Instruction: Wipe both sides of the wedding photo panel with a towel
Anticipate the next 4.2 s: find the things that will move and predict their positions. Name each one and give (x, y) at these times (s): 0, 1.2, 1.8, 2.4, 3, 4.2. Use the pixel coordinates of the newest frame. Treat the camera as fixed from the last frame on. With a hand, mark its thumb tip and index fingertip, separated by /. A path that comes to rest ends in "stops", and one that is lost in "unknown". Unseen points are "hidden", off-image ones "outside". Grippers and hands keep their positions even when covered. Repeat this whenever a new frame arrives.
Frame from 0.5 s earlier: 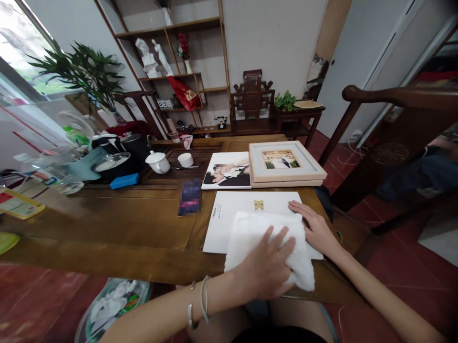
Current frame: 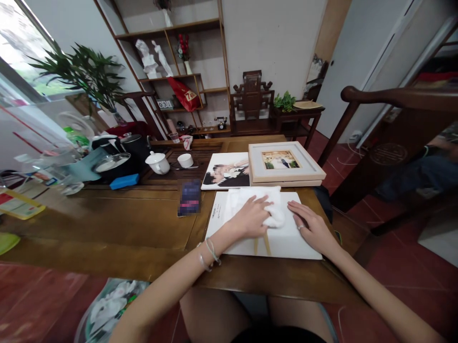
white towel: (255, 207) (228, 205) (225, 227) (227, 252) (240, 230) (258, 205)
left hand: (264, 225)/(271, 216) (233, 220)/(242, 215) (227, 248)/(239, 242) (226, 287)/(247, 273) (248, 259)/(261, 247) (273, 222)/(275, 214)

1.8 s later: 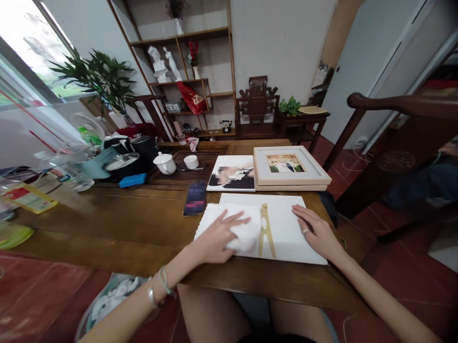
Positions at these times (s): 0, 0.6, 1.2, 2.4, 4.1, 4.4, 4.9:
white towel: (230, 228) (231, 253) (244, 231) (262, 207) hidden (260, 210) (254, 208)
left hand: (231, 248)/(244, 243) (230, 287)/(251, 275) (252, 261)/(266, 249) (277, 225)/(280, 217) unknown

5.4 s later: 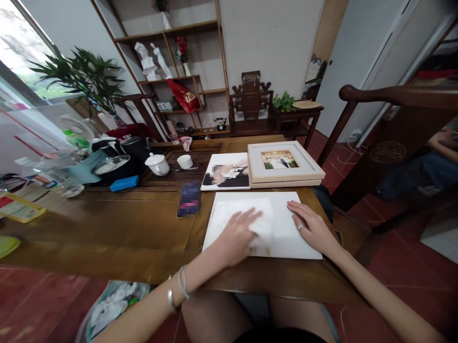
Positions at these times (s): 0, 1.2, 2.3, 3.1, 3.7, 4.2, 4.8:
white towel: (243, 226) (225, 204) (224, 243) (224, 249) (228, 219) (224, 218) (225, 235)
left hand: (245, 246)/(255, 243) (232, 217)/(238, 215) (222, 266)/(238, 260) (231, 278)/(240, 269) (237, 240)/(240, 236) (236, 237)/(237, 232) (227, 260)/(236, 256)

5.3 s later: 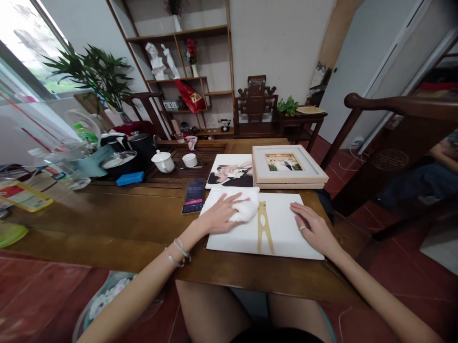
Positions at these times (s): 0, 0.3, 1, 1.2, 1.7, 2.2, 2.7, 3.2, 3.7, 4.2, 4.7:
white towel: (231, 206) (229, 239) (243, 231) (242, 235) (247, 224) (251, 210) (269, 245) (271, 220) (270, 226) (269, 216) (268, 200)
left hand: (243, 224)/(242, 219) (230, 265)/(239, 262) (249, 254)/(259, 244) (247, 259)/(260, 248) (260, 247)/(263, 240) (265, 230)/(266, 222) (284, 272)/(283, 257) (292, 246)/(290, 230) (296, 253)/(290, 234) (272, 237)/(281, 231) (273, 212)/(276, 212)

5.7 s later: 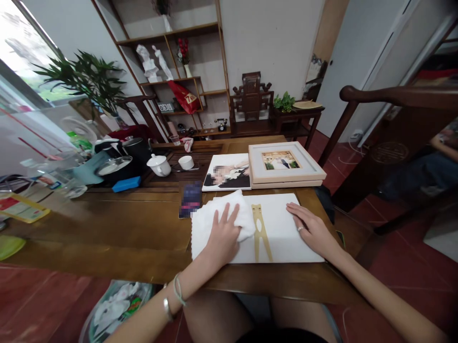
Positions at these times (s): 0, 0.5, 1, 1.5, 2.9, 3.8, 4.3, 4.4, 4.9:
white towel: (222, 224) (229, 210) (225, 246) (227, 244) (224, 226) (237, 253) (243, 226) (244, 248) (253, 211)
left hand: (232, 237)/(237, 231) (242, 229)/(245, 220) (236, 275)/(239, 265) (232, 266)/(239, 258) (219, 247)/(225, 246) (241, 280)/(255, 269) (251, 253)/(261, 243) (255, 275)/(263, 263) (270, 231)/(271, 223)

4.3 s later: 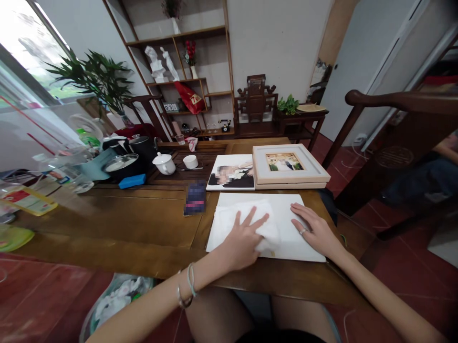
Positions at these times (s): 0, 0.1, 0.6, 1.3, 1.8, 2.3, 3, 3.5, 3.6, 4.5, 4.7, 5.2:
white towel: (246, 227) (247, 248) (256, 212) (269, 236) (264, 214) (237, 202) (228, 204) (228, 232) (229, 226) (228, 224) (228, 206) (225, 246)
left hand: (254, 253)/(263, 244) (257, 275)/(265, 264) (273, 232)/(274, 224) (295, 256)/(293, 244) (279, 233)/(281, 225) (244, 214)/(251, 210) (235, 215)/(242, 211) (228, 252)/(243, 253) (228, 247)/(240, 248) (227, 245)/(239, 242) (232, 221)/(237, 222) (221, 273)/(240, 266)

